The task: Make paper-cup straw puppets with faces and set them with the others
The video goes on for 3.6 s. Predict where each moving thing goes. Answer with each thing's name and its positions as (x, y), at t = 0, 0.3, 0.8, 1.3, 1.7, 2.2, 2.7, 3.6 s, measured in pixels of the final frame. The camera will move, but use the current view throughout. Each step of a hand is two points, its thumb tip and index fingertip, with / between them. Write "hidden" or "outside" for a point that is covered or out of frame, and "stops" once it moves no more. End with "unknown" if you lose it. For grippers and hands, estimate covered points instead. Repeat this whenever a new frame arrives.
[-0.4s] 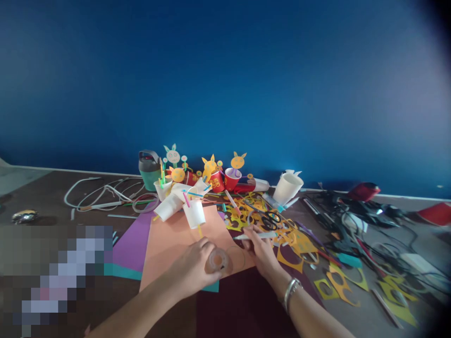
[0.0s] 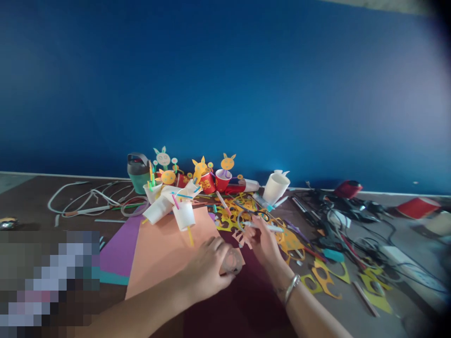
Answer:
white marker with teal end: (257, 231) (266, 226) (258, 228) (257, 226) (257, 226) (257, 227) (258, 227) (250, 234)
small clear tape roll: (231, 261) (238, 259) (239, 258) (241, 259) (240, 259) (240, 259) (239, 250) (208, 257)
left hand: (231, 274)/(234, 255) (239, 270)/(240, 249) (243, 271)/(239, 247) (241, 272)/(239, 248) (238, 272)/(238, 247) (237, 269)/(238, 247) (241, 258)/(238, 244) (209, 263)/(212, 250)

